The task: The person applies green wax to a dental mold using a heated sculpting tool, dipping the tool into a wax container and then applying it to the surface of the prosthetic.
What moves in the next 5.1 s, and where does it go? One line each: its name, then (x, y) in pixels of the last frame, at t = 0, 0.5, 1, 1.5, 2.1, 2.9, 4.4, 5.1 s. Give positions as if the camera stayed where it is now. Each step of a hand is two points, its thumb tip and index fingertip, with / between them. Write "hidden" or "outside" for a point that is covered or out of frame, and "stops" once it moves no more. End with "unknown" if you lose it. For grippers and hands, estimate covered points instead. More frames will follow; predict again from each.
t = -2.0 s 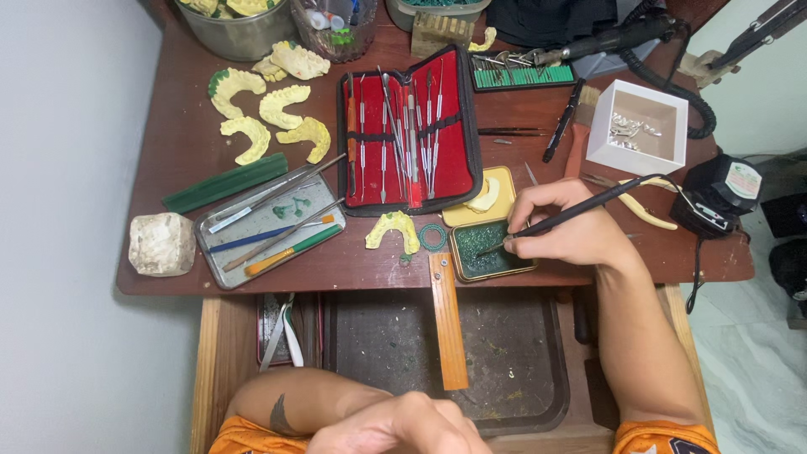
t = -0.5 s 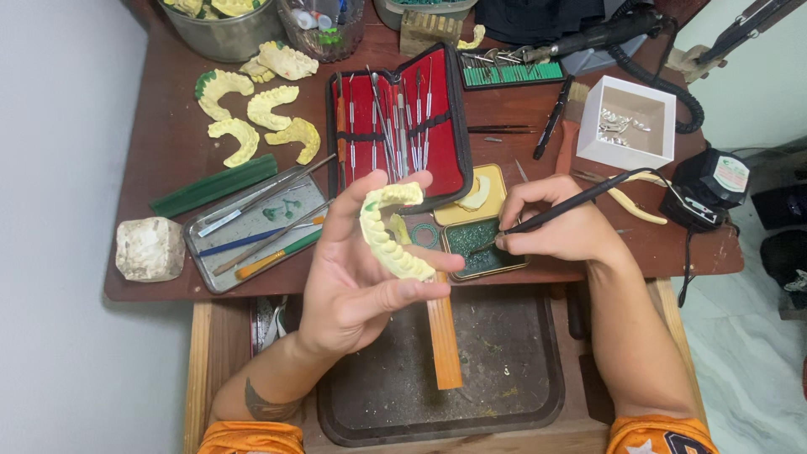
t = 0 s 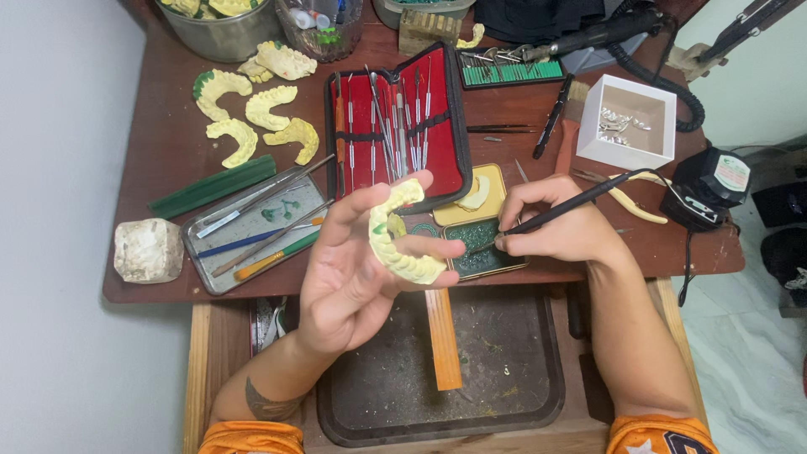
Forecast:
yellow dental mold with green wax spot: (385, 241) (384, 241) (391, 246) (394, 249) (398, 253) stops
left hand: (382, 260)/(385, 193) (386, 276)/(388, 184) (391, 286)/(393, 199) (396, 291)/(397, 198) (399, 295)/(402, 204) (400, 294)/(402, 204) (401, 297)/(399, 208) (400, 299)/(399, 210)

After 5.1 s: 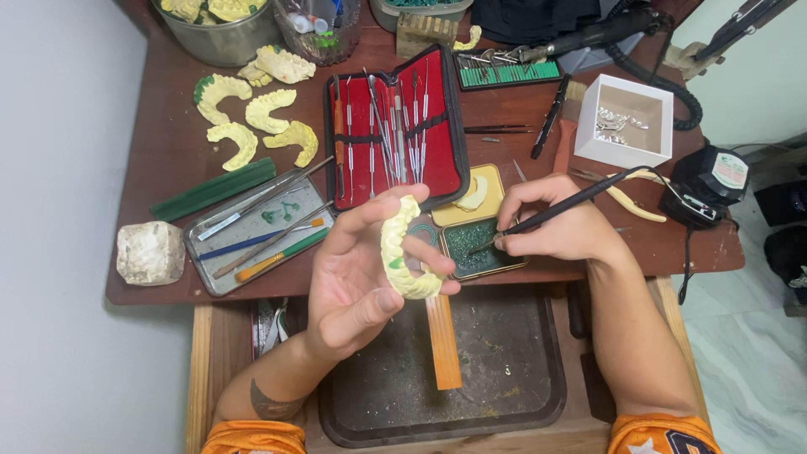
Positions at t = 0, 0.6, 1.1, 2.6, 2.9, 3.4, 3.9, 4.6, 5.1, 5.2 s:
yellow dental mold with green wax spot: (396, 255) (444, 280) (466, 316) (445, 346) stops
black corded electric wax pen: (559, 208) (672, 295) (653, 333) (640, 364) stops
left hand: (397, 298)/(395, 210) (454, 337)/(438, 241) (465, 364)/(473, 281) (441, 368)/(487, 306) (441, 368)/(487, 306) (442, 370)/(485, 304) (441, 368)/(487, 302) (444, 370)/(488, 307) stops
right hand: (497, 242)/(502, 234) (579, 303)/(601, 271) (577, 341)/(600, 322) (564, 367)/(593, 350) (561, 366)/(596, 350) (558, 367)/(593, 352) (557, 365)/(591, 349) (565, 366)/(598, 351) stops

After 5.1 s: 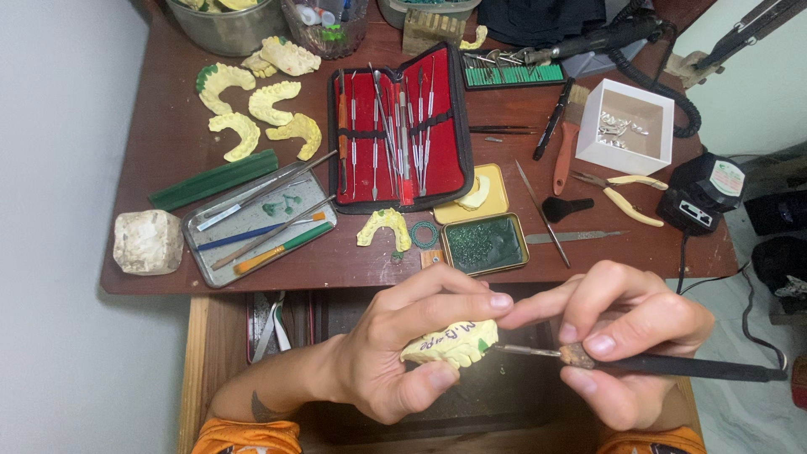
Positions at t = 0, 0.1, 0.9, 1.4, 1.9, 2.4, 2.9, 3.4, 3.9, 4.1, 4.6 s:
black corded electric wax pen: (644, 363) (644, 363) (645, 364) (646, 363) (645, 363) (644, 361) (646, 357) (650, 353) (651, 352) (653, 353) (690, 321)
right hand: (570, 367)/(602, 351) (569, 363)/(603, 352) (568, 363)/(602, 351) (573, 365)/(606, 350) (568, 365)/(599, 349) (574, 364)/(599, 347) (577, 361)/(596, 342) (578, 360)/(597, 340) (582, 357)/(599, 341) (584, 357)/(601, 341) (622, 323)/(639, 301)

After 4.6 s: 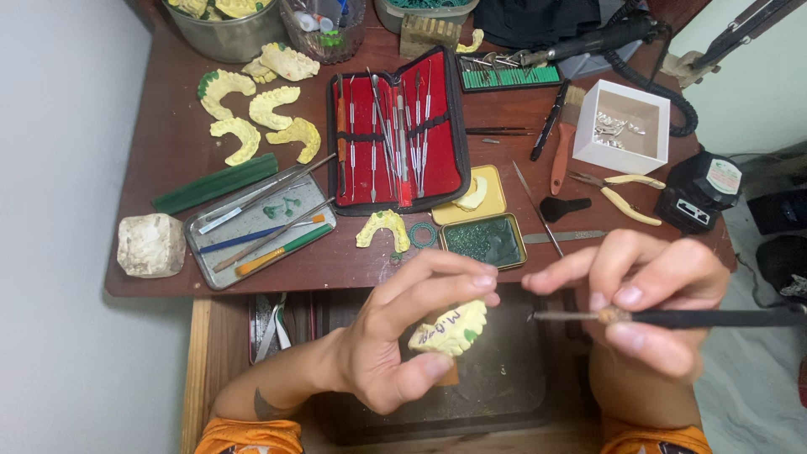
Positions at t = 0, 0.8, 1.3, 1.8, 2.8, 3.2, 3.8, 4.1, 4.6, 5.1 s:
yellow dental mold with green wax spot: (450, 329) (450, 221) (445, 213) (445, 212) (456, 222) (464, 239) (466, 247) (467, 250) (475, 271) (472, 258)
black corded electric wax pen: (681, 318) (574, 187) (567, 201) stops
left hand: (443, 358)/(483, 290) (467, 262)/(449, 202) (470, 250)/(443, 187) (464, 245)/(433, 185) (471, 254)/(449, 194) (472, 270)/(463, 211) (473, 282)/(465, 217) (474, 280)/(465, 221) (480, 304)/(476, 245) (480, 294)/(470, 231)
right hand: (615, 320)/(631, 299) (509, 220)/(515, 202) (502, 237)/(503, 219) (502, 238)/(499, 221) (500, 240)/(500, 223) (504, 244)/(506, 231) stops

